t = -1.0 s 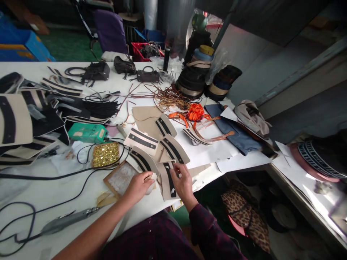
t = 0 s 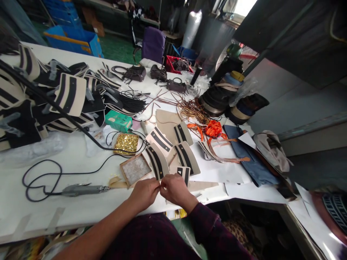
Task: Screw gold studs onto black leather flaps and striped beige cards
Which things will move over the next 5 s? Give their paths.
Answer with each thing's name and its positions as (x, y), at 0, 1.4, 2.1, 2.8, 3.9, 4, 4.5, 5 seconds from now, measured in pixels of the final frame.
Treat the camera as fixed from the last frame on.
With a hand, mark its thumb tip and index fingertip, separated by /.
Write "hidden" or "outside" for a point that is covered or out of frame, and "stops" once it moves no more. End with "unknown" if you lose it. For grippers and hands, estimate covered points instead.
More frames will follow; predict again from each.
beige card with black stripes: (157, 162) (159, 161) (158, 161) (156, 156) (156, 156) (156, 156) (162, 156) (164, 161)
long pale strip of tape backing: hidden (158, 192) (158, 193) (157, 187) (125, 184) (128, 182) (133, 177) (134, 177)
left hand: (159, 188)/(158, 192) (157, 190)/(160, 190) (156, 189)/(159, 191) (158, 181)/(158, 184) (148, 153)/(148, 156) (150, 154)/(149, 156) stops
right hand: (164, 187)/(163, 189) (163, 171)/(164, 174) (164, 168)/(167, 170) (162, 181)/(160, 181) (160, 155)/(161, 158) (162, 156)/(162, 159) (156, 153)/(156, 156) (155, 156)/(155, 157)

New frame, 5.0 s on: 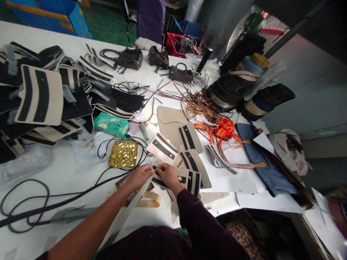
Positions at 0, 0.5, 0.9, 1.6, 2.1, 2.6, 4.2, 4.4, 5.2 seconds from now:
beige card with black stripes: (170, 180) (166, 180) (163, 174) stops
long pale strip of tape backing: (133, 204) (131, 211) (140, 218) (160, 230) (159, 215) (160, 202) hidden (160, 215) (158, 202)
left hand: (154, 171)/(153, 173) (151, 176)/(149, 178) (149, 201)/(147, 184) (159, 212)/(159, 214) (162, 193)/(161, 199) (160, 183)/(162, 186) (163, 199)/(161, 197) (165, 203)/(164, 194) (160, 178)/(162, 183)
right hand: (158, 170)/(159, 171) (159, 174)/(159, 173) (149, 205)/(152, 206) (167, 214)/(166, 214) (171, 186)/(170, 187) (172, 156)/(172, 159) unknown

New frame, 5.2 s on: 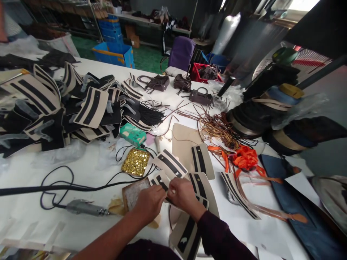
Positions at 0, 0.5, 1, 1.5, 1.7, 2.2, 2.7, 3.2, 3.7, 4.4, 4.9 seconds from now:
beige card with black stripes: (187, 231) (187, 231) (187, 231) (187, 231) (187, 231) (187, 231) (187, 231) (187, 231) (198, 247) (199, 239) outside
beige card with black stripes: (161, 182) (161, 182) (161, 182) (161, 182) (161, 182) (161, 182) (161, 182) (161, 182) (161, 182) (153, 206) outside
beige card with black stripes: (171, 165) (172, 162) (174, 161) (173, 160) (173, 160) (169, 155) (175, 208) (176, 220) (180, 219) (178, 223) outside
long pale strip of tape backing: (156, 220) (150, 198) (150, 194) (150, 194) (150, 194) (150, 196) (152, 230) outside outside outside outside
left hand: (163, 195)/(164, 200) (159, 165)/(160, 168) (160, 164)/(161, 167) (160, 164)/(161, 167) (160, 164)/(161, 168) (160, 165)/(161, 168) (154, 213)/(153, 216) (158, 254)/(153, 254) (154, 251)/(153, 253) outside outside
right hand: (172, 189)/(173, 191) (166, 159)/(166, 162) (165, 158)/(165, 161) (164, 158)/(166, 161) (164, 158)/(165, 160) (167, 154)/(171, 155) (174, 188)/(178, 190) (176, 212)/(178, 203) (199, 245)/(189, 241) (175, 235)/(177, 233) outside

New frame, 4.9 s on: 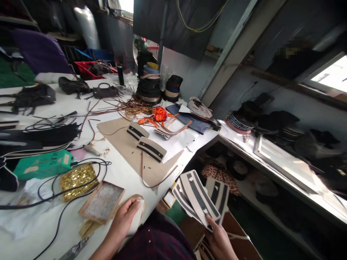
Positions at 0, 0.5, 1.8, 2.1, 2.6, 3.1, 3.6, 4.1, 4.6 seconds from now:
long pale strip of tape backing: (136, 217) (135, 225) hidden hidden hidden hidden hidden (151, 182) (140, 193)
left hand: (141, 201)/(142, 204) (149, 195)/(148, 196) (150, 169)/(153, 173) (155, 166)/(157, 169) (156, 165)/(159, 167) (156, 166)/(159, 167) (156, 166)/(159, 167) (156, 166)/(159, 167) (156, 164)/(154, 170)

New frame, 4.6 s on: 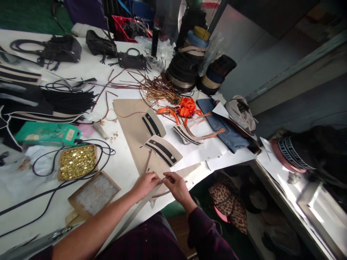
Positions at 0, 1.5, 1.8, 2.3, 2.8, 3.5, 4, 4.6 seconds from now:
beige card with black stripes: (163, 150) (160, 147) (166, 147) (164, 149) (164, 148) (173, 189) hidden hidden
long pale strip of tape backing: (132, 213) (129, 186) (133, 180) (134, 182) (132, 188) (126, 207) hidden hidden
left hand: (162, 179)/(157, 185) (147, 152)/(147, 155) (152, 145)/(152, 148) (149, 149)/(149, 153) (149, 153)/(148, 157) (154, 171)/(153, 175) (145, 202)/(149, 189) (136, 211)/(140, 206)
right hand: (164, 179)/(164, 176) (159, 146)/(158, 149) (158, 143)/(157, 146) (154, 147)/(154, 151) (154, 149)/(156, 145) (171, 176)/(173, 176) unknown

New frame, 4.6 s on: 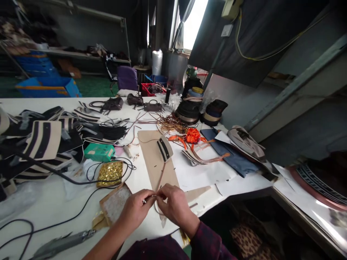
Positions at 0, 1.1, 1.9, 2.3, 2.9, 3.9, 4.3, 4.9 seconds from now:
beige card with black stripes: (165, 148) (165, 148) (167, 175) (168, 174) (165, 175) (166, 173) (164, 174) (161, 176)
left hand: (155, 198)/(158, 197) (153, 173)/(153, 177) (165, 187)/(163, 192) (165, 187)/(165, 192) (162, 185)/(161, 191) (161, 187)/(161, 191) (160, 185)/(159, 189) (156, 184)/(155, 189)
right hand: (161, 198)/(159, 199) (169, 150)/(169, 154) (173, 183)/(174, 187) (170, 184)/(169, 188) (166, 187)/(168, 185) (163, 185)/(162, 185) (162, 185)/(162, 186) (168, 163)/(167, 166)

